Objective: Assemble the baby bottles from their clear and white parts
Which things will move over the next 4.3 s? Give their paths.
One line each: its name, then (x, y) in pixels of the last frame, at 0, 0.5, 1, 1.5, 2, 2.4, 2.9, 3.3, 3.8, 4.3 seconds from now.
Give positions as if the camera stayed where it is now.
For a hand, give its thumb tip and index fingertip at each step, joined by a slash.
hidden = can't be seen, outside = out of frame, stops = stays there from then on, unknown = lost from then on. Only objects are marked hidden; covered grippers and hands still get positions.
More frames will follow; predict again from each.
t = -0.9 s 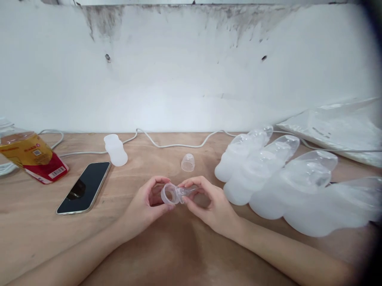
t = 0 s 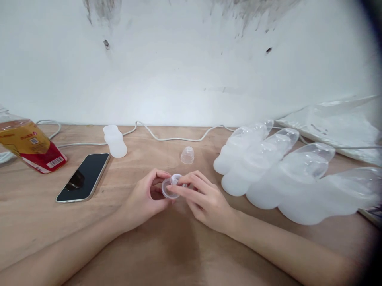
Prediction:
translucent screw collar ring: (170, 188) (172, 189) (173, 187) (176, 190) (175, 184) (176, 187) (176, 189) (178, 188) (177, 190) (176, 191)
clear silicone feeding nipple: (178, 180) (174, 187) (174, 191) (176, 187) (175, 190) (177, 194) (176, 198) (178, 195) (177, 197) (176, 187)
left hand: (176, 199)/(171, 182) (172, 193)/(175, 181) (169, 188)/(173, 185) (167, 191)/(170, 189) (172, 183)/(172, 181) (176, 184)/(176, 186) (172, 186)/(173, 188) (174, 187)/(172, 188) (172, 191)/(171, 191) (170, 193)/(171, 190)
right hand: (188, 193)/(169, 190) (177, 184)/(170, 184) (175, 192)/(171, 184) (181, 196)/(173, 182) (177, 187)/(168, 176) (180, 185)/(173, 183) (179, 191)/(170, 187) (180, 190)/(170, 186) (181, 192)/(170, 188) (183, 196)/(170, 185)

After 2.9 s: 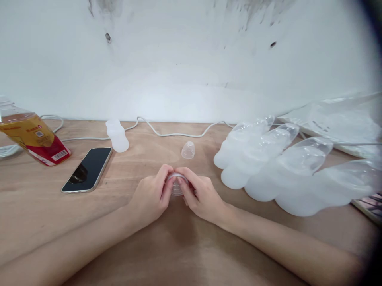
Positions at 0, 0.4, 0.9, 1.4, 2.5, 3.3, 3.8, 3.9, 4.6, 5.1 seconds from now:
translucent screw collar ring: (177, 179) (177, 178) (177, 180) (176, 181) (172, 180) (180, 172) (191, 158) (190, 164) (188, 175) (188, 174)
clear silicone feeding nipple: (177, 188) (178, 185) (177, 187) (176, 178) (178, 177) (187, 169) (200, 156) (199, 162) (198, 175) (197, 174)
white baby bottle body: (117, 136) (117, 136) (117, 136) (117, 136) (116, 136) (156, 160) (163, 168) (163, 174) (159, 181) (159, 176)
left hand: (173, 178)/(173, 179) (175, 178)/(173, 179) (173, 182)/(172, 182) (171, 184)/(172, 181) (128, 143)/(118, 131) (162, 173)/(162, 164) (163, 180)/(162, 164) (165, 179)/(165, 170) (161, 171)/(165, 185) (160, 168)/(160, 175)
right hand: (179, 182)/(171, 178) (181, 180)/(171, 177) (182, 183)/(171, 179) (183, 187)/(171, 177) (173, 189)/(176, 177) (184, 167)/(183, 166) (195, 160)/(197, 153) (193, 168)/(197, 157) (187, 188)/(180, 167) (187, 184)/(180, 166)

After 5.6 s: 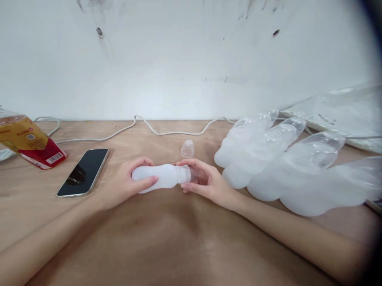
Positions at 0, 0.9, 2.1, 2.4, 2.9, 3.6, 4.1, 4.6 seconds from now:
left hand: (158, 177)/(156, 173) (154, 179)/(153, 172) (155, 186)/(156, 165) (155, 183)/(155, 158) (157, 189)/(156, 154) (157, 187)/(163, 172) (158, 187)/(162, 170) (157, 190)/(161, 176)
right hand: (182, 186)/(176, 166) (183, 189)/(176, 170) (186, 181)/(181, 167) (187, 179)/(186, 166) (188, 181)/(186, 170) (184, 183)/(181, 171) (182, 176)/(179, 167) (190, 169)/(178, 171)

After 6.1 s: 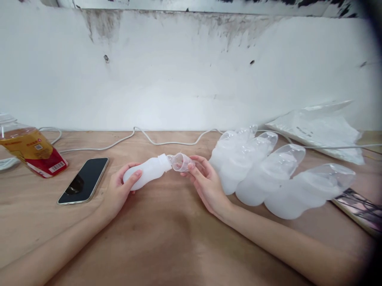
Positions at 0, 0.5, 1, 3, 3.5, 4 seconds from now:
translucent screw collar ring: (164, 163) (169, 175) (177, 190) (214, 150) stops
clear silicone feeding nipple: (171, 159) (179, 174) (186, 190) (216, 142) stops
white baby bottle body: (144, 172) (146, 180) (152, 192) (209, 167) stops
clear dome bottle cap: (182, 163) (183, 175) (188, 190) (215, 143) stops
smartphone with lit timer screen: (360, 210) (360, 210) (360, 210) (360, 210) outside outside
left hand: (143, 170)/(144, 168) (144, 177)/(146, 174) (150, 189)/(153, 183) (213, 177)/(207, 164) (202, 181)/(191, 156) (118, 207)/(130, 194)
right hand: (191, 163)/(190, 159) (180, 182)/(176, 166) (179, 198)/(174, 178) unknown

